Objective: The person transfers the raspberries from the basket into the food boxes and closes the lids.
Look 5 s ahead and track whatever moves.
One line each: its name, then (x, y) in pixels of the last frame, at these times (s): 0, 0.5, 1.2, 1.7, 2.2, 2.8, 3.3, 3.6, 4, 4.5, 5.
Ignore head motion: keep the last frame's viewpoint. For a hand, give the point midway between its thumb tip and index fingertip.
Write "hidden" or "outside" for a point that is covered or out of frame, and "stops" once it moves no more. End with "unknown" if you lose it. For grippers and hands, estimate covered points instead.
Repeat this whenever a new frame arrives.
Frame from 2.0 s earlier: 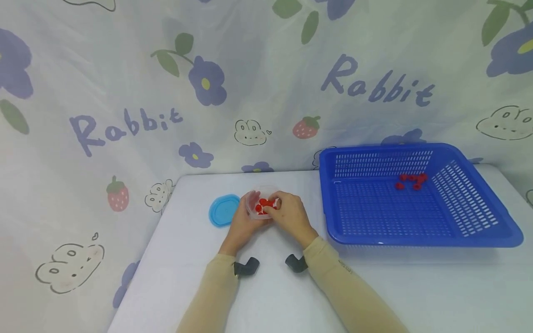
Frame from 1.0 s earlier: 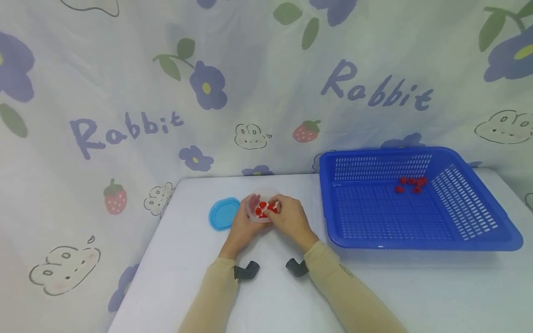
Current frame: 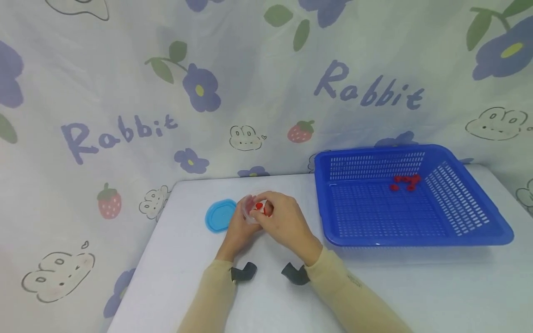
red raspberry: (395, 187) (395, 187) (395, 187) (395, 187) (395, 187) (395, 187) (394, 187) (394, 186) (393, 187) (386, 179) (379, 173)
right hand: (245, 207) (268, 194) (322, 171) (353, 161) (371, 168) (384, 180) (388, 190) (388, 192) (387, 191) (379, 183) (370, 177)

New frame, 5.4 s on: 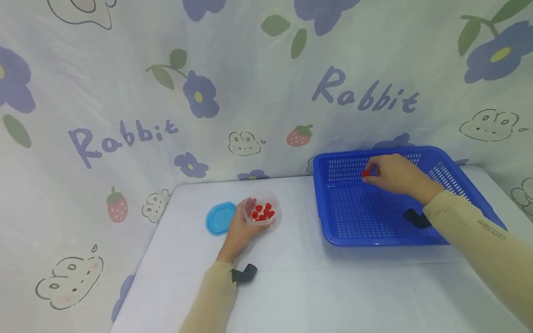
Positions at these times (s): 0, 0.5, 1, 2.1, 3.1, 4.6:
red raspberry: (366, 173) (352, 178) (333, 188) (274, 206) (266, 203) (268, 208)
right hand: (359, 180) (343, 185) (324, 194) (264, 210) (255, 205) (256, 209)

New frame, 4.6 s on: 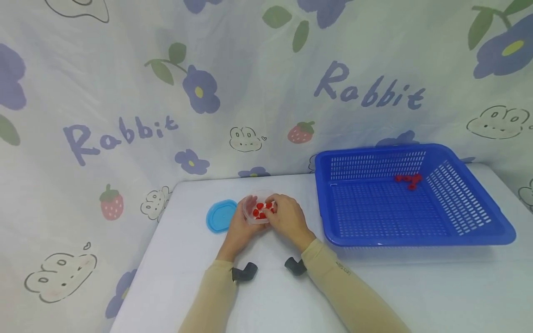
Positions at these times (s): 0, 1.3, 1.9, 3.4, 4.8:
right hand: (257, 207) (264, 202) (306, 185) (383, 166) (393, 183)

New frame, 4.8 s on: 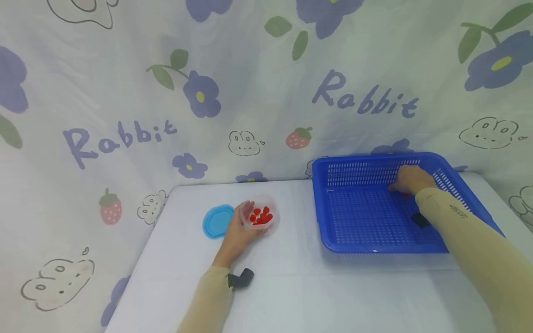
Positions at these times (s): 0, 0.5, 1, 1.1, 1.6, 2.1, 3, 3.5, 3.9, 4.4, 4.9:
red raspberry: (391, 189) (389, 189) (387, 185) (387, 183) (380, 175) (367, 181) (326, 203) (298, 213) (279, 214) (267, 213) (265, 211)
right hand: (388, 190) (387, 191) (384, 188) (382, 186) (372, 178) (358, 187) (315, 209) (288, 217) (268, 219) (254, 216) (252, 212)

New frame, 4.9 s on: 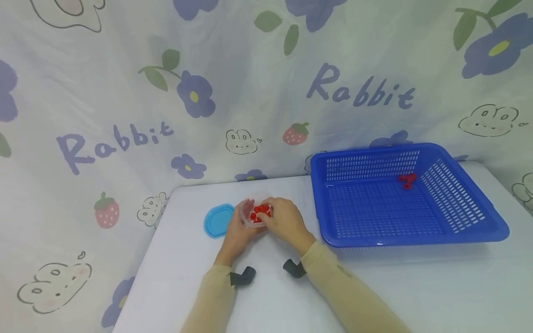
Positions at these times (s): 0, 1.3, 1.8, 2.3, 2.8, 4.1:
right hand: (251, 211) (252, 213) (250, 211) (246, 211) (269, 194) (376, 155)

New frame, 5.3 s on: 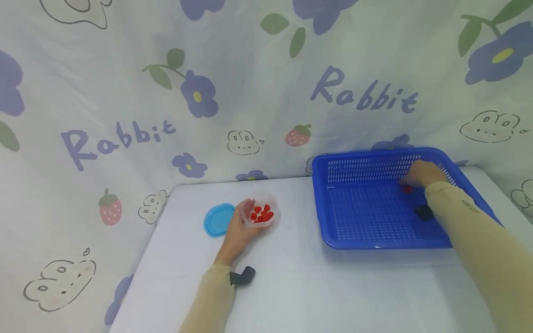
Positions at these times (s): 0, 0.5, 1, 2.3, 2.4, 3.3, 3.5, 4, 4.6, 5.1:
red raspberry: (402, 182) (397, 183) (395, 180) (348, 185) (341, 187) (288, 210) (281, 209) (267, 207) (266, 209) (265, 212)
right hand: (400, 180) (397, 182) (392, 179) (338, 189) (333, 193) (279, 212) (272, 211) (261, 209) (256, 213) (255, 212)

